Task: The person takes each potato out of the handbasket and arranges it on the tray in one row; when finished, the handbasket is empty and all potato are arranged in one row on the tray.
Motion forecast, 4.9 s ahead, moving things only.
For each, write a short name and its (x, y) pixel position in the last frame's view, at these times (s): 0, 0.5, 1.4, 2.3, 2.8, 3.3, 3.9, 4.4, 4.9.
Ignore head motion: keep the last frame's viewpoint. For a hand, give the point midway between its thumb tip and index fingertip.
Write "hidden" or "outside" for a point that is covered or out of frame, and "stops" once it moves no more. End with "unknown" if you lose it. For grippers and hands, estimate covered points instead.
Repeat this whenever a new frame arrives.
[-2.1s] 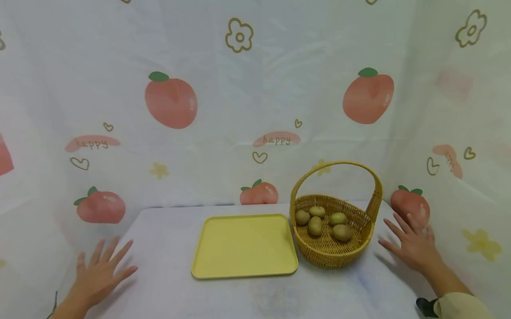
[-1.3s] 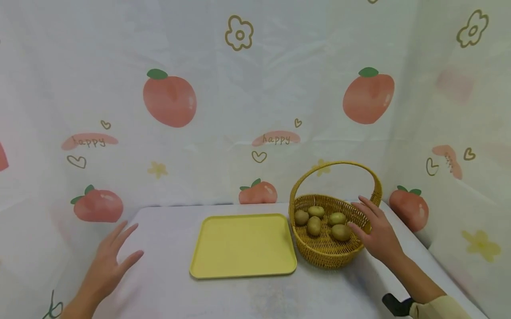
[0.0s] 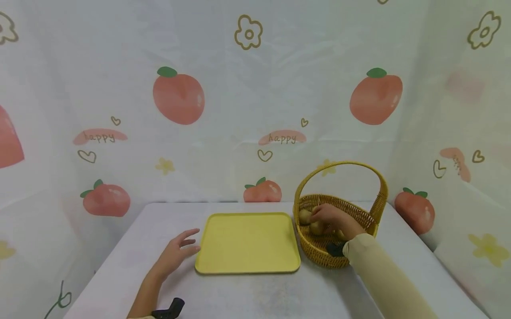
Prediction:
potato: (317, 227) (315, 222) (307, 218) (231, 244) (210, 246) (205, 248) stops
left hand: (196, 240) (200, 252) (198, 258) stops
right hand: (308, 223) (314, 232) (301, 220) (225, 246) (203, 247) (206, 246) (238, 237) (272, 219) (309, 203)

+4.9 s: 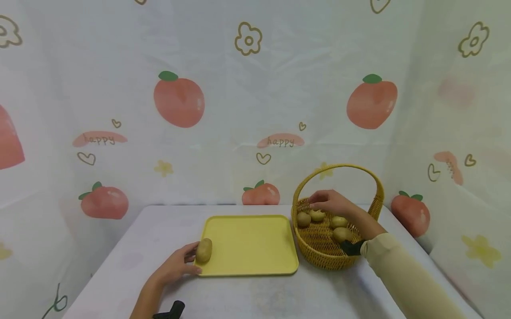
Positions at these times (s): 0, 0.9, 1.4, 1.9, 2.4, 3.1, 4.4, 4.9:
potato: (317, 215) (313, 214) (313, 214) (313, 215) (314, 217) (292, 227) (220, 248) (219, 250)
right hand: (308, 205) (306, 215) (308, 216) (309, 219) (308, 218) (282, 228) (211, 252) (213, 249)

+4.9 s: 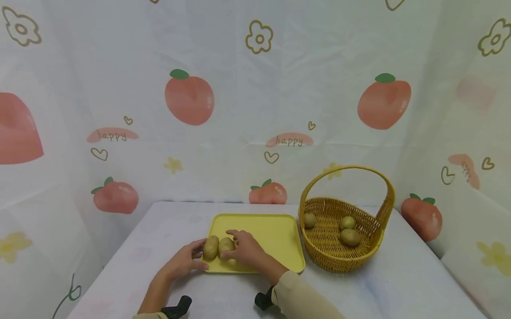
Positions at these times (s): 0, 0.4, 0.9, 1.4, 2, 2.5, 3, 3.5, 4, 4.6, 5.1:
potato: (310, 221) (310, 221) (310, 221) (310, 221) (310, 221) (309, 223) (311, 221) (316, 227) (286, 238) (252, 244) (242, 247)
right hand: (220, 246) (238, 246) (271, 236) (305, 212) (307, 214) (306, 228) (307, 222) (308, 230) (277, 243) (245, 247) (237, 247)

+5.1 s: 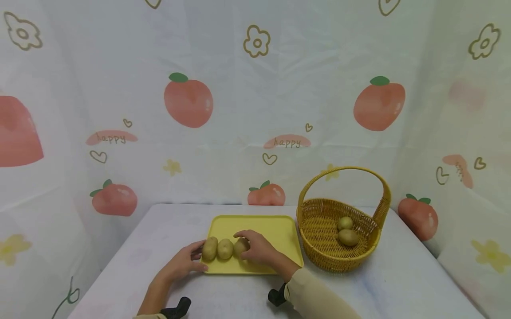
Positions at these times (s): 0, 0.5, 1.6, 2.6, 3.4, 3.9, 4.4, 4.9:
potato: (348, 237) (348, 237) (348, 237) (348, 237) (335, 228) (317, 225) (293, 233) (266, 244)
right hand: (236, 248) (242, 246) (301, 218) (330, 231) (329, 236) (310, 229) (284, 239) (259, 247)

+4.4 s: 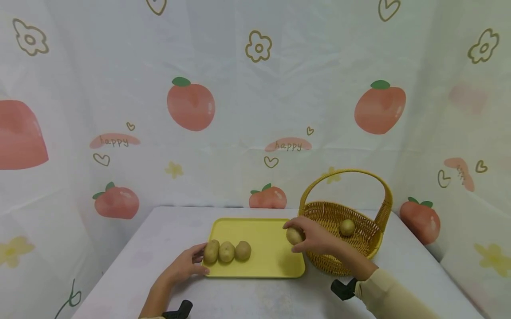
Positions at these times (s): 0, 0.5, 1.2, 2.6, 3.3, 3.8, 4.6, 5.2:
potato: (295, 236) (268, 247) (258, 251) stops
potato: (347, 228) (347, 228) (347, 228) (347, 228) (347, 228) (347, 228) (336, 224) (327, 222)
right hand: (286, 241) (260, 250) (250, 254) (276, 247) (313, 220) (324, 209) (326, 229) (325, 228)

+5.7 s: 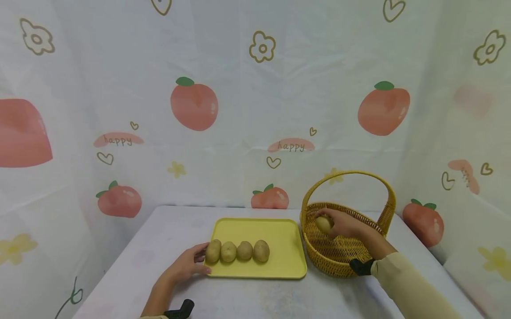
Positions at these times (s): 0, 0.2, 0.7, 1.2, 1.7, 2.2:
potato: (324, 225) (321, 228) (306, 237) (283, 248) (277, 251) (276, 251)
right hand: (321, 231) (318, 234) (300, 241) (276, 250) (271, 249) (271, 251)

